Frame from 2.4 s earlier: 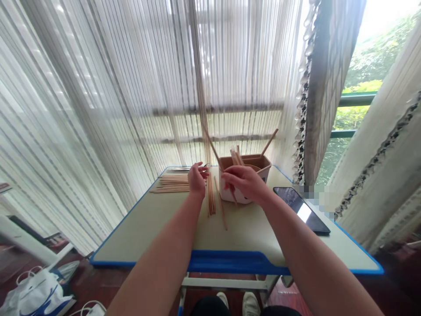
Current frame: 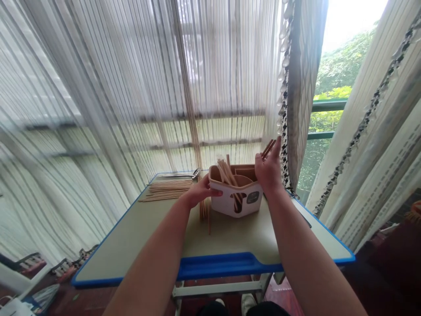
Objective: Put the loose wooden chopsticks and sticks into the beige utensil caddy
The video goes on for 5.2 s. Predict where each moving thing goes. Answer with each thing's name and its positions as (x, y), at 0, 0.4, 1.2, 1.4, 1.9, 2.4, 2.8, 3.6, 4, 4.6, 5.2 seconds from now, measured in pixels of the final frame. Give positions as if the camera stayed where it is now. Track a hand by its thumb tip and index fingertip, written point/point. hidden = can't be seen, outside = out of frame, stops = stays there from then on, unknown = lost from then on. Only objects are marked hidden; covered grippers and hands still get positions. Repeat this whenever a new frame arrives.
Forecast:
brown wooden chopstick: (210, 213) (210, 213) (210, 213) (210, 213) (205, 203) (211, 167) (305, 117) (316, 144) (299, 149) (302, 155) (303, 137)
left hand: (220, 194)/(220, 175) (220, 194)/(221, 177) (206, 184)/(208, 181) (195, 185)/(196, 183) (193, 185)/(196, 183) (193, 183)/(194, 181) (198, 178)/(199, 170) (215, 192)/(220, 172) (217, 191)/(218, 179) (224, 186)/(217, 172) (223, 189)/(219, 173)
right hand: (258, 154)/(275, 136) (262, 149)/(262, 142) (259, 159)/(265, 148) (201, 206)/(205, 202) (214, 217)/(208, 209) (220, 178)/(217, 170) (266, 151)/(295, 142) (267, 152)/(261, 152) (260, 154)/(253, 156) (262, 152)/(256, 154) (263, 148)/(256, 158)

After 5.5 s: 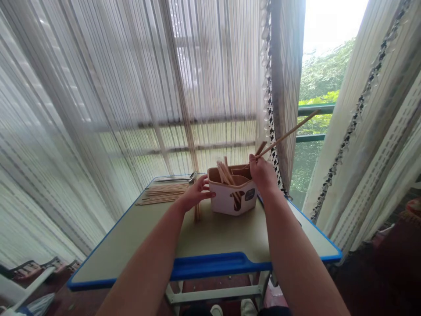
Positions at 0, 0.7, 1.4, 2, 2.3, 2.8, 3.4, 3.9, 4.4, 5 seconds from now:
brown wooden chopstick: (284, 137) (272, 146) (263, 160) (261, 155) (258, 156) (256, 157) hidden hidden hidden hidden
brown wooden chopstick: hidden hidden hidden hidden hidden hidden (197, 202) (203, 202) (209, 212) (198, 177)
left hand: (215, 196)/(214, 177) (216, 198)/(217, 177) (216, 198)/(218, 181) (214, 197)/(217, 182) (214, 197)/(217, 181) (194, 177)/(196, 171) (185, 189)/(186, 189) (185, 189)/(186, 189) (185, 190)/(185, 189) (186, 187)/(183, 185)
right hand: (252, 156)/(252, 163) (248, 163)/(254, 170) (256, 156)/(267, 157) (256, 157)/(256, 154) (251, 160)/(252, 154) (250, 157)/(260, 148) (206, 216)/(200, 211) (204, 215)/(209, 211) (208, 215)/(213, 218) (201, 200)/(204, 204)

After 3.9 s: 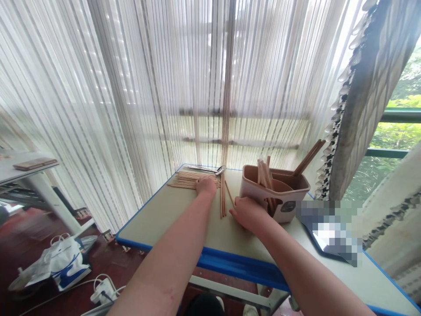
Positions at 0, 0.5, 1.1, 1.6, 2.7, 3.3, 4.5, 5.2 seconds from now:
brown wooden chopstick: (232, 198) (238, 210) (238, 172) outside (312, 142) (302, 162) (301, 162) hidden
left hand: (213, 180)/(212, 181) (212, 181)/(212, 180) (213, 179)/(210, 176) (222, 173)/(221, 171) (252, 195)/(245, 184) (254, 195)/(245, 184) (254, 194)/(247, 182) (213, 168)/(212, 167)
right hand: (232, 212)/(236, 208) (238, 213)/(241, 217) (239, 197)/(241, 202) (331, 162)/(323, 161) (288, 166)/(297, 168) (296, 152)/(310, 135) (299, 157)/(314, 153) (228, 214)/(229, 216)

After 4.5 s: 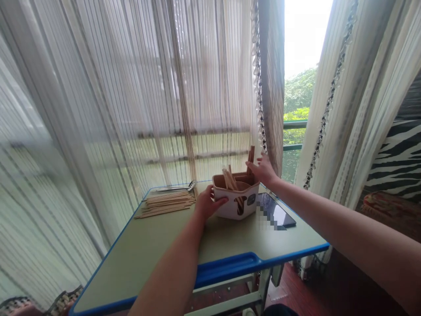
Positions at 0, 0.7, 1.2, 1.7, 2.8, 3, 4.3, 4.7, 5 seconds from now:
brown wooden chopstick: hidden (203, 208) (206, 209) (195, 200) (247, 188) (292, 137) hidden hidden hidden
left hand: (225, 199)/(218, 190) (185, 185)/(184, 184) (188, 190)/(188, 190) (191, 194)/(191, 191) (199, 192)/(200, 189) (202, 189)/(202, 188) (191, 186)/(194, 191) (186, 188)/(190, 189) (186, 188)/(190, 191)
right hand: (249, 161)/(257, 156) (207, 225)/(209, 226) (216, 221)/(218, 226) (220, 213)/(217, 213) (248, 196)/(239, 202) (264, 166)/(259, 169) (217, 224)/(221, 221) (213, 230)/(214, 222) (218, 228)/(223, 234)

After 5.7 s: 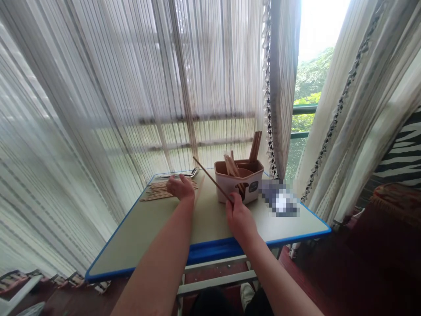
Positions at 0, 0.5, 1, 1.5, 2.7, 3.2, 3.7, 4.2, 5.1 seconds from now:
brown wooden chopstick: (214, 183) (282, 157) (277, 121) (259, 133) hidden hidden hidden hidden hidden
brown wooden chopstick: hidden hidden hidden hidden (198, 192) (208, 192) (219, 154) (248, 117) (254, 125)
left hand: (179, 176)/(174, 176) (205, 176)/(200, 173) (207, 176)/(202, 175) (207, 177)/(202, 175) (188, 185)/(187, 183) (188, 186)/(187, 183) (187, 185)/(185, 182) (190, 184)/(185, 183) (202, 177)/(201, 176)
right hand: (230, 201)/(229, 196) (254, 182)/(249, 178) (257, 141)/(253, 145) (248, 146)/(253, 140) (203, 209)/(199, 208) (220, 201)/(216, 202) (234, 182)/(230, 189) (253, 137)/(250, 141) (243, 146)/(245, 156)

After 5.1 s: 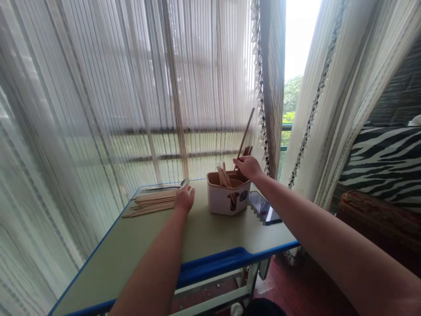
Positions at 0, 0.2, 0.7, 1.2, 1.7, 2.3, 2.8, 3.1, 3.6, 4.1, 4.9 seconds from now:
brown wooden chopstick: (244, 140) (244, 138) (248, 144) (249, 144) (251, 153) (245, 151) (240, 161) hidden hidden hidden hidden
bunch of thin pale wooden sticks: (153, 204) (153, 204) (153, 204) (153, 204) (153, 204) (153, 204) (153, 204) (153, 204) (155, 205) (158, 205) (170, 219)
left hand: (193, 189)/(192, 187) (194, 190)/(193, 189) (194, 192)/(192, 191) (194, 194)/(191, 192) (194, 194)/(191, 193) (194, 194)/(192, 193) (192, 195)/(190, 194) (190, 196)/(186, 194) (178, 193)/(172, 194) (177, 193)/(171, 192) (186, 200)/(181, 206)
right hand: (234, 158)/(236, 167) (235, 157)/(236, 166) (235, 161)/(235, 168) (237, 163)/(238, 170) (233, 167)/(239, 173) (247, 146)/(248, 144) (238, 155)/(240, 146) (247, 157)/(252, 145) (204, 208)/(200, 211) (205, 209)/(201, 211) (200, 219)/(199, 215)

